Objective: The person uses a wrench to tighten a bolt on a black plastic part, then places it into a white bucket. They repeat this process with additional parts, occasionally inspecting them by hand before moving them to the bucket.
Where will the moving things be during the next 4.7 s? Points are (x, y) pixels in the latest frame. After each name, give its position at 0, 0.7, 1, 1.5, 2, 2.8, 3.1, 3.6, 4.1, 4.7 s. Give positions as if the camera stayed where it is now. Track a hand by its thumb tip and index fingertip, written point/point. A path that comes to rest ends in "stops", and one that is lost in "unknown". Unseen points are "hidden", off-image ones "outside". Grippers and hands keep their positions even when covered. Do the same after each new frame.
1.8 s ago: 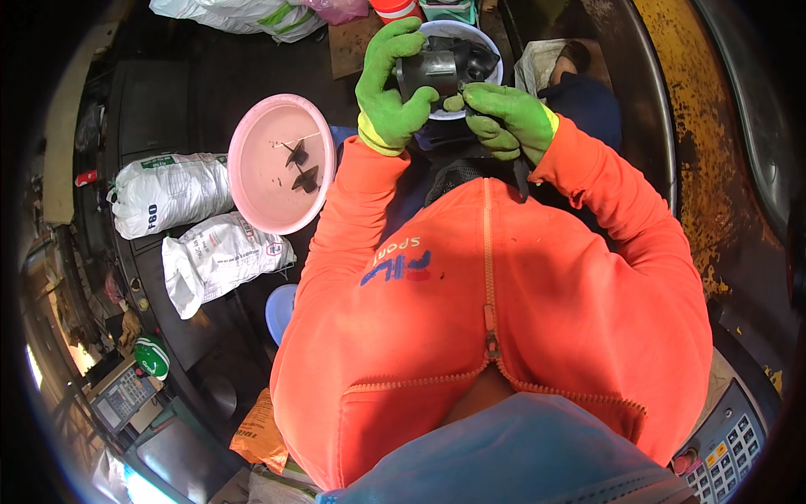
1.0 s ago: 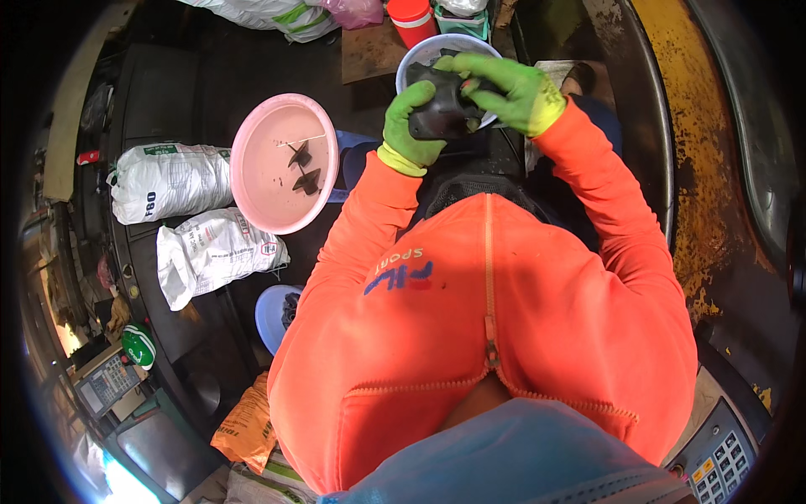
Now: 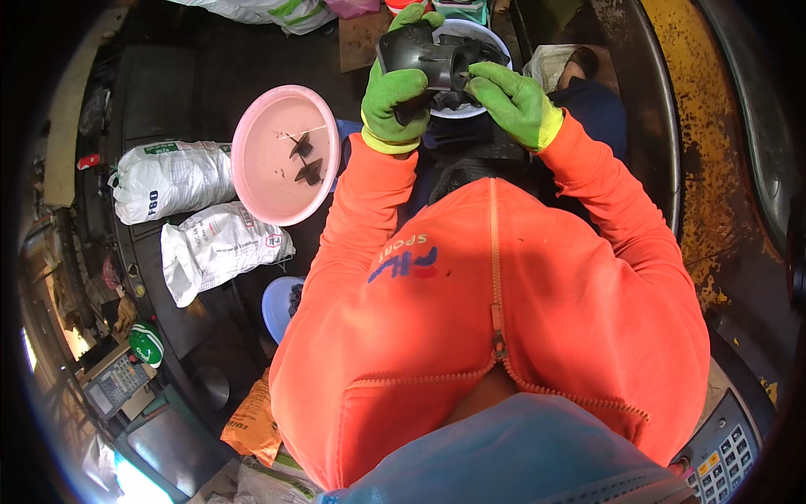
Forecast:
black plastic horn-shaped part: (421, 60) (424, 65) (367, 57) (342, 230) hidden hidden hidden hidden hidden hidden
black plastic horn-shaped part: hidden hidden hidden hidden hidden (466, 79) (463, 83) (473, 79) (479, 99) (494, 73)
thin metal trimming tool: (471, 79) (499, 128) (521, 44) (529, 83) (524, 88) (510, 68) hidden hidden hidden hidden
left hand: (413, 77)/(418, 15) (452, 94)/(402, 11) (339, 61)/(346, 18) (322, 232)/(329, 225) (279, 269)/(278, 269) (457, 97)/(439, 80) (470, 85)/(452, 50) (501, 92)/(465, 54) (501, 115)/(488, 70) (506, 108)/(497, 41)
right hand: (476, 90)/(462, 79) (474, 88)/(455, 105) (524, 12)/(500, 13) (529, 48)/(515, 52) (514, 53)/(517, 62) (492, 72)/(494, 65) (487, 70)/(473, 70) (484, 86)/(470, 61) (472, 108)/(452, 78) (472, 93)/(468, 48)

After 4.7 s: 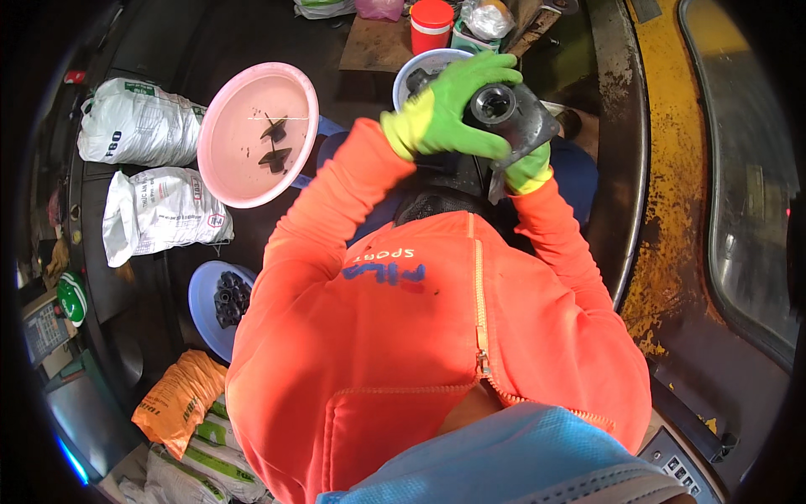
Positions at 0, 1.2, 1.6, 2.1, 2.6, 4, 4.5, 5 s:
black plastic horn-shaped part: (509, 117) (512, 118) (508, 134) (493, 169) (419, 60) (463, 101) (457, 112) (591, 154)
left hand: (508, 151)/(523, 90) (497, 152)/(524, 90) (521, 160)/(524, 112) (484, 199)/(520, 171) (465, 83)/(464, 63) (457, 65)/(465, 81) (462, 77)/(467, 85) (623, 114)/(622, 141)
right hand: (481, 128)/(490, 87) (483, 133)/(489, 96) (489, 132)/(487, 101) (475, 176)/(467, 148) (636, 232)/(629, 214) (781, 258)/(776, 274) (788, 285)/(784, 294) (725, 166)/(727, 144)

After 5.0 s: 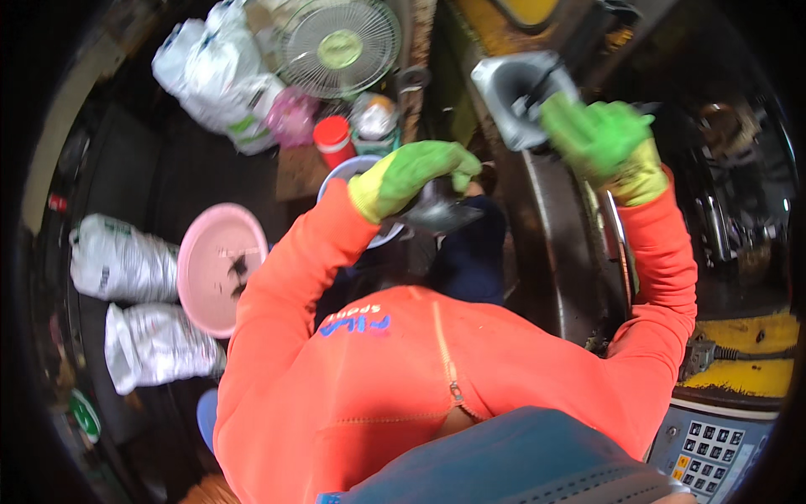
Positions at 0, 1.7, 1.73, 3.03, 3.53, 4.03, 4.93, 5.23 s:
black plastic horn-shaped part: (437, 205) (352, 253) (353, 253) (349, 258) (350, 259) (351, 259) (329, 233) (367, 197)
black plastic part with square flange: (524, 96) (191, 296) stops
thin metal trimming tool: (640, 110) hidden hidden (654, 268) (658, 267) (657, 268) (643, 266) (500, 237)
yellow sliding machine door with window: (523, 10) (612, 53) (614, 55) (628, 90) (621, 93) (615, 94) (612, 95) (522, 134)
left hand: (446, 158)/(465, 179) (360, 274)/(359, 258) (359, 275)/(357, 259) (354, 272)/(354, 258) (354, 273)/(353, 259) (353, 272)/(353, 258) (344, 238)/(341, 219) (365, 204)/(338, 160)
right hand: (574, 128)/(556, 108) (677, 150)/(677, 132) (676, 156)/(679, 137) (731, 301)/(733, 268) (733, 303)/(735, 274) (731, 299)/(734, 279) (717, 303)/(719, 267) (507, 195)/(497, 188)

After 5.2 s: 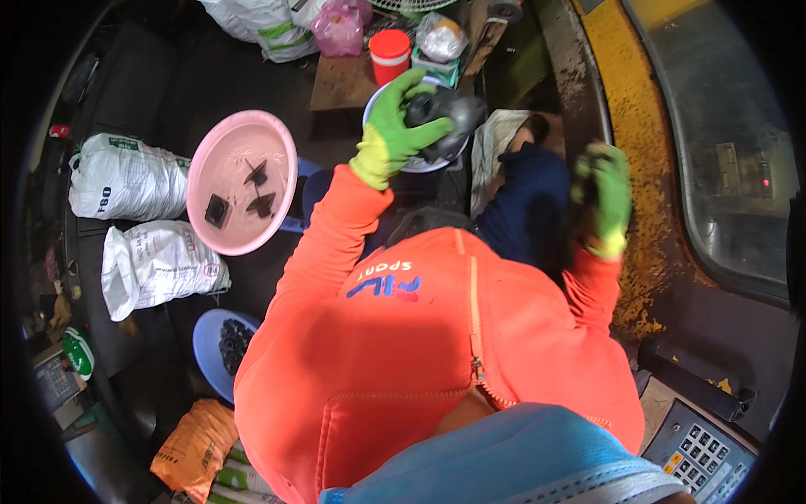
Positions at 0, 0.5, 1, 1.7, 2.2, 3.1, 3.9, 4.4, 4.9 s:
black plastic horn-shaped part: (447, 121) (431, 124) (443, 137) (440, 135) (464, 142) (466, 143) (453, 182) (429, 149) (410, 153)
thin metal trimming tool: (583, 202) (499, 157) (484, 183) (493, 165) hidden hidden hidden (470, 141) (454, 142)
left hand: (446, 128)/(418, 73) (445, 141)/(405, 76) (445, 141)/(412, 82) (457, 148)/(445, 106) (494, 157)/(459, 114) (484, 169)/(473, 116) (452, 208)/(472, 172) (397, 121)/(432, 95) (395, 124)/(426, 104)
right hand: (601, 164)/(591, 152) (501, 130)/(476, 124) (478, 138)/(474, 134) (506, 127)/(472, 127) (485, 143)/(461, 114) (443, 150)/(448, 117) (453, 186)/(432, 160) (459, 129)/(448, 121) (462, 152)/(451, 133)

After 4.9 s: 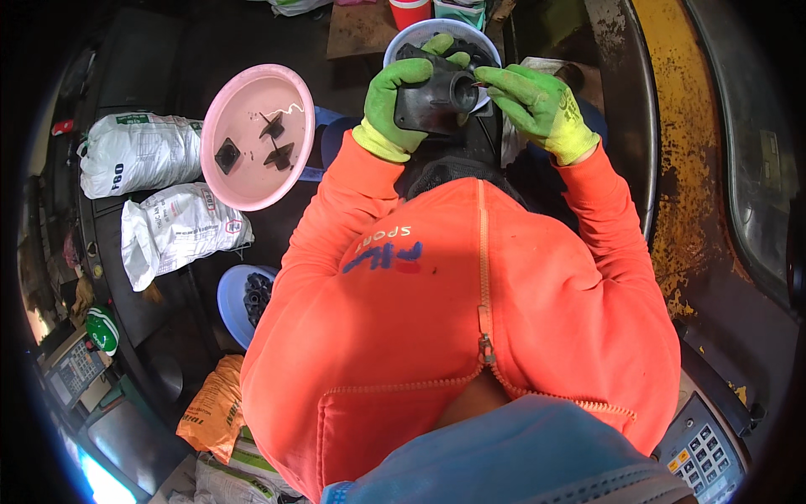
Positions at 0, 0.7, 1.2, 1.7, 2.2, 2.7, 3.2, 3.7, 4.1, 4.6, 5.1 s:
black plastic horn-shaped part: (435, 96) (425, 72) (432, 62) (451, 61) (422, 75) (423, 71) (419, 53) (423, 66) (345, 69) (261, 271) hidden
thin metal trimming tool: (484, 84) (471, 85) (486, 120) (493, 92) (480, 64) (470, 75) (461, 80) (491, 121) (522, 83) (552, 127) (543, 127)
left hand: (416, 64)/(450, 43) (408, 69)/(431, 20) (441, 83)/(427, 30) (473, 114)/(407, 9) (377, 46)/(442, 35) (394, 57)/(436, 22) (420, 76)/outside (433, 92)/(413, 6) (322, 81)/(330, 44) (272, 268)/(267, 268) (309, 112)/(309, 95)
right hand: (493, 96)/(481, 75) (476, 97)/(467, 82) (475, 91)/(450, 99) (478, 60)/(452, 54) (492, 68)/(479, 47) (480, 85)/(471, 65) (464, 87)/(449, 81) (477, 87)/(456, 102) (529, 42)/(512, 46) (551, 79)/(548, 93) (556, 91)/(541, 83)

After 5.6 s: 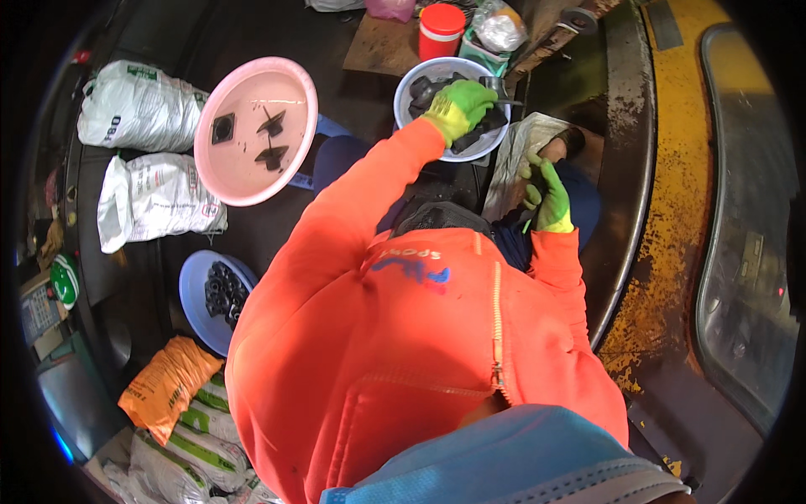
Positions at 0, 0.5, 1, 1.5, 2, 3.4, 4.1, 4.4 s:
black plastic horn-shaped part: hidden hidden (467, 128) (470, 128) (496, 146) (508, 166) (483, 192) (478, 191)
thin metal trimming tool: (534, 195) (494, 139) (504, 153) (504, 167) hidden hidden hidden hidden
left hand: (487, 112)/(493, 101) (454, 135)/(447, 111) (443, 134)/(438, 125) (457, 137)/(461, 92) (517, 165)/(502, 119) (519, 192)/(521, 144) (483, 216)/(512, 185) (472, 211)/(515, 182)
right hand: (546, 160)/(528, 153) (497, 108)/(488, 108) (508, 127)/(500, 127) (500, 129)/(492, 122) (491, 154)/(494, 122) (480, 160)/(496, 124) (482, 203)/(462, 160) (469, 183)/(467, 143)

